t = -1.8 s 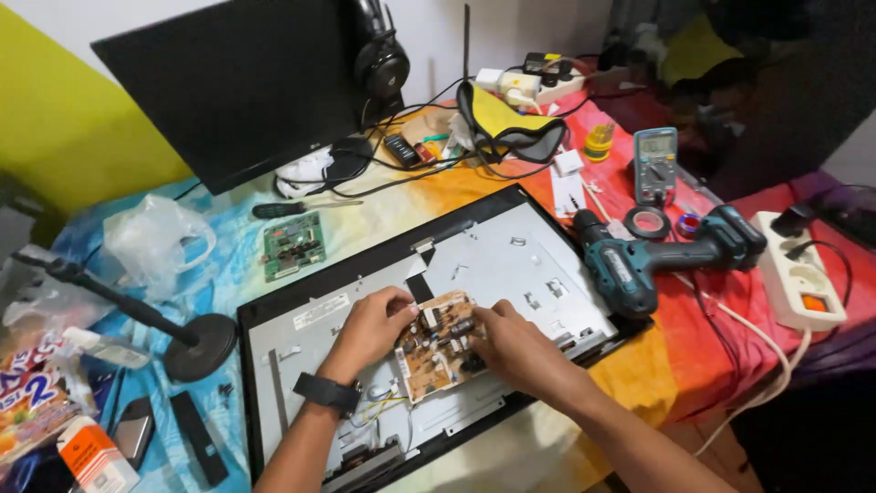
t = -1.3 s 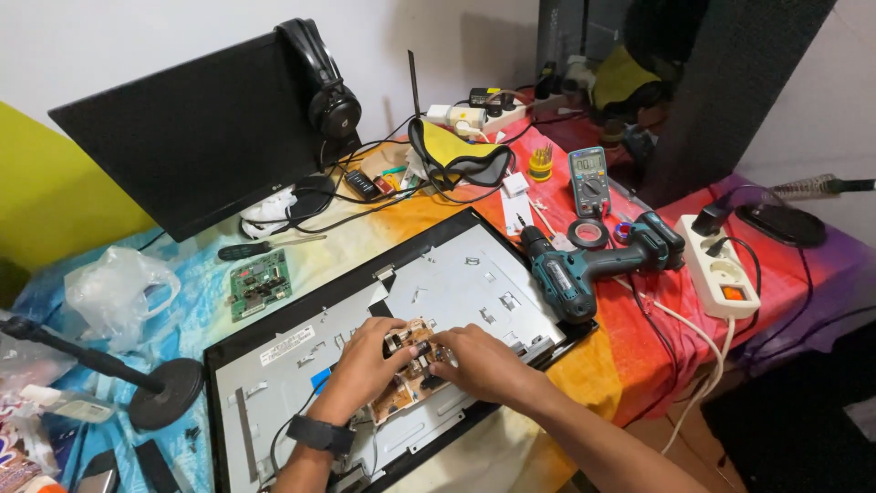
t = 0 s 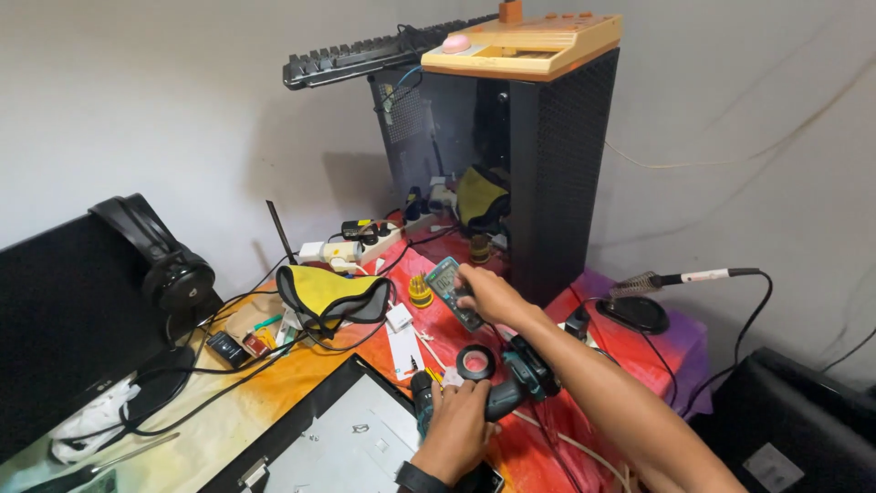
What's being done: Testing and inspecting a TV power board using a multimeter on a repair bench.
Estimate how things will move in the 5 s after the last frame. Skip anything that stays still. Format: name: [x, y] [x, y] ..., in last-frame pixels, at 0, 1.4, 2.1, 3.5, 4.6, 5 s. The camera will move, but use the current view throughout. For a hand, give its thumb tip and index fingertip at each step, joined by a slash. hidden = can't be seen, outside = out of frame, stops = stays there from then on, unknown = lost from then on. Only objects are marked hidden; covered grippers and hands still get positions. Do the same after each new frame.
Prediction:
teal digital multimeter: [456, 293] [368, 413] [343, 441] [351, 440] [347, 445] [347, 445]
teal and black cordless drill: [490, 397] [449, 361] stops
left hand: [495, 429]/[490, 390] [332, 441]/[346, 423] [330, 432]/[319, 416] [327, 437]/[320, 422] outside outside
right hand: [460, 305]/[461, 288] [377, 434]/[372, 400] [343, 473]/[336, 456] [355, 428]/[359, 417] outside outside

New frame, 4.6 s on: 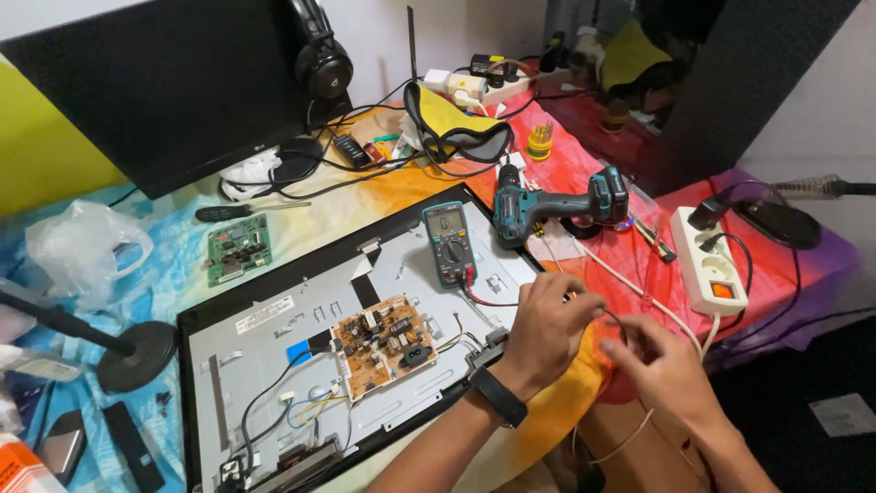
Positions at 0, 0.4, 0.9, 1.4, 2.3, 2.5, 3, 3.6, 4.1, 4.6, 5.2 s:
red test probe with lead: hidden hidden [446, 491] [433, 293] [415, 284] [414, 288] [410, 294] stops
black test probe with lead: hidden hidden hidden [410, 306] [342, 295] [335, 298] [352, 294] [366, 294] [367, 294] [365, 293] [360, 289]
left hand: [594, 309]/[600, 309] [561, 308]/[542, 290] [463, 460]/[476, 460] [417, 307]/[426, 289] [345, 294]/[343, 288] [342, 295]/[340, 290] [366, 298]/[361, 290] [379, 301]/[376, 291] [377, 299]/[376, 290] [374, 298]/[375, 290] [373, 294]/[369, 286]
right hand: [605, 344]/[609, 325] [588, 371]/[567, 396] [608, 260]/[595, 259] [432, 308]/[434, 311] [404, 301]/[400, 291] [403, 304]/[398, 292] [407, 306]/[394, 297] [399, 305]/[393, 297] stops

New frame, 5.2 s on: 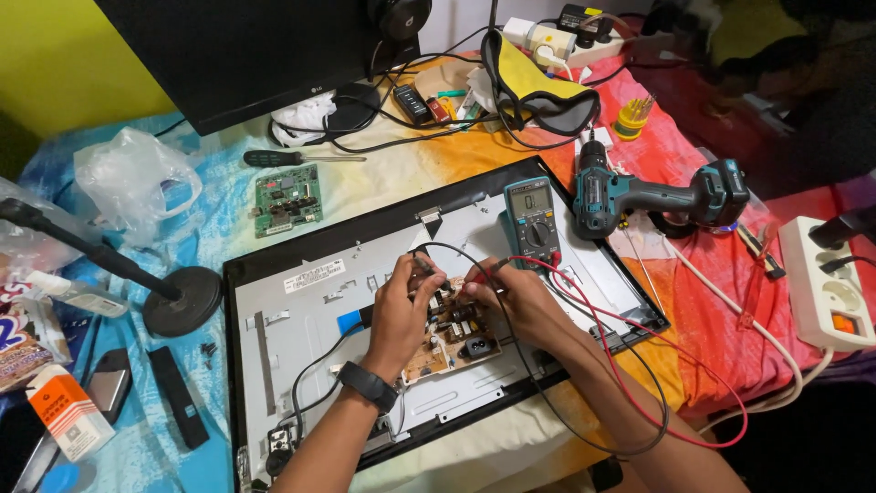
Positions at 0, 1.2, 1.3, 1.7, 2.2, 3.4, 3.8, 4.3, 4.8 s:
red test probe with lead: [478, 278] [464, 286] [461, 294] [462, 299] [458, 302] [464, 295] [569, 228] [559, 226] [565, 221]
right hand: [465, 290]/[462, 283] [452, 302]/[451, 292] [453, 307]/[453, 300] [455, 310]/[449, 300] [455, 312]/[447, 302] [454, 307]/[449, 295] [533, 235]/[548, 218] [516, 251]/[543, 214] [514, 253]/[545, 216]

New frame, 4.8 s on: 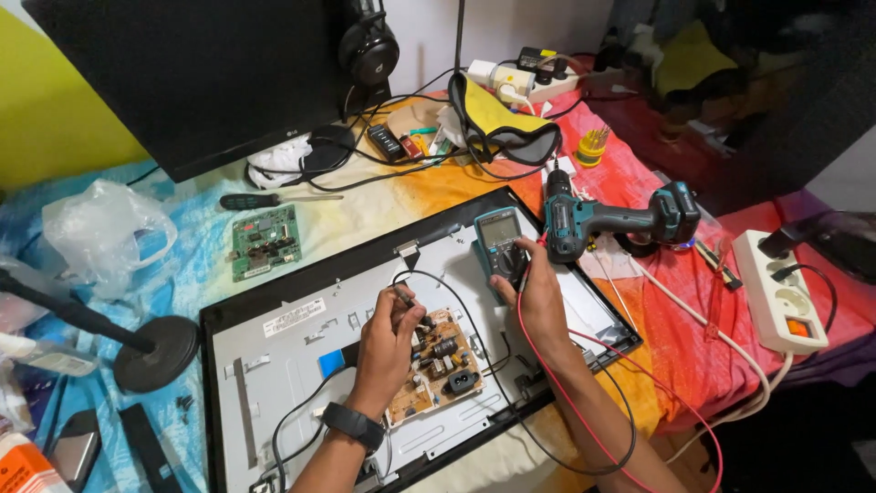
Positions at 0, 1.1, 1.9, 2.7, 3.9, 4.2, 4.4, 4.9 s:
red test probe with lead: [537, 249] [483, 288] [463, 316] [472, 317] [452, 316] [449, 318] [447, 322] [444, 325]
right hand: [491, 282]/[517, 245] [477, 287]/[461, 277] [445, 319]/[449, 319] [454, 316]/[452, 320] [441, 324]/[442, 318] [437, 329]/[440, 323] [435, 327]/[438, 325] [433, 332]/[433, 326]

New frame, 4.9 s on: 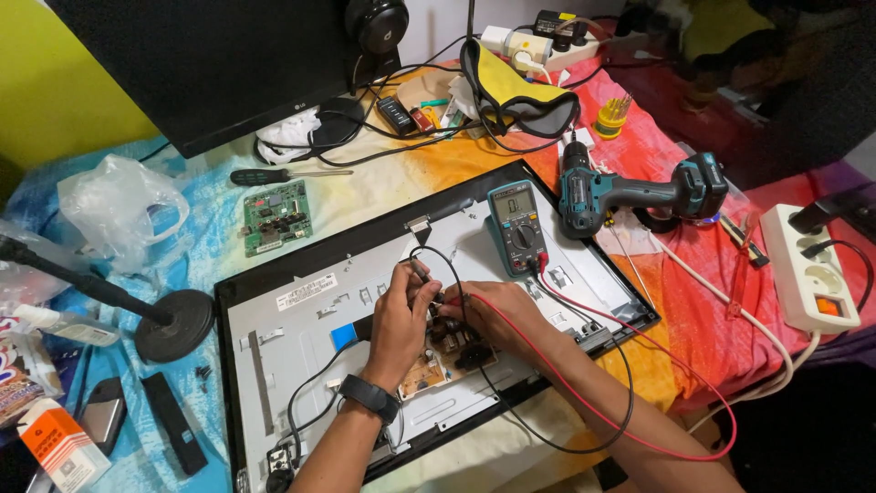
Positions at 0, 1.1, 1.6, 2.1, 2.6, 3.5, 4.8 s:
red test probe with lead: [456, 301] [471, 291] [474, 289] [464, 296] stops
right hand: [444, 308]/[445, 302] [456, 298]/[460, 292] [454, 295]/[460, 293] [452, 299]/[451, 297] stops

